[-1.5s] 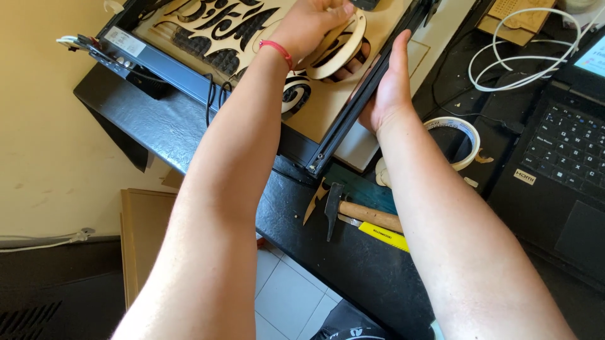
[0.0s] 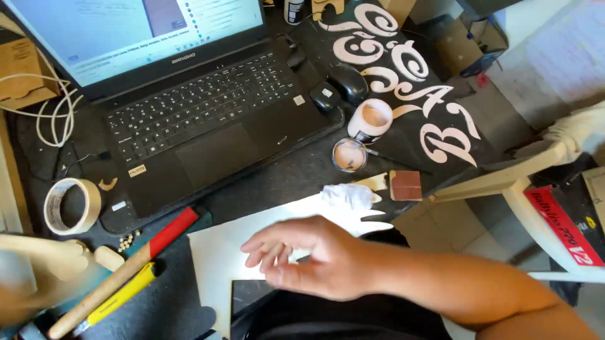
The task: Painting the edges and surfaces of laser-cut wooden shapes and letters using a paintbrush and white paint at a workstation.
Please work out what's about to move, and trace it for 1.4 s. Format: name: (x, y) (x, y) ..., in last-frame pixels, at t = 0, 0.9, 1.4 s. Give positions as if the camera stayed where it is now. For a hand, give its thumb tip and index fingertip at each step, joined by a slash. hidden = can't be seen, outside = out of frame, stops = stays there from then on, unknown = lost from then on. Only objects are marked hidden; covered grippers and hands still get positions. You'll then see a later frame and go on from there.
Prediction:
unpainted wooden script letter: hidden (378, 224) (416, 205)
right hand: (267, 277)/(243, 251) (407, 225)/(405, 227) (439, 210)/(428, 198)

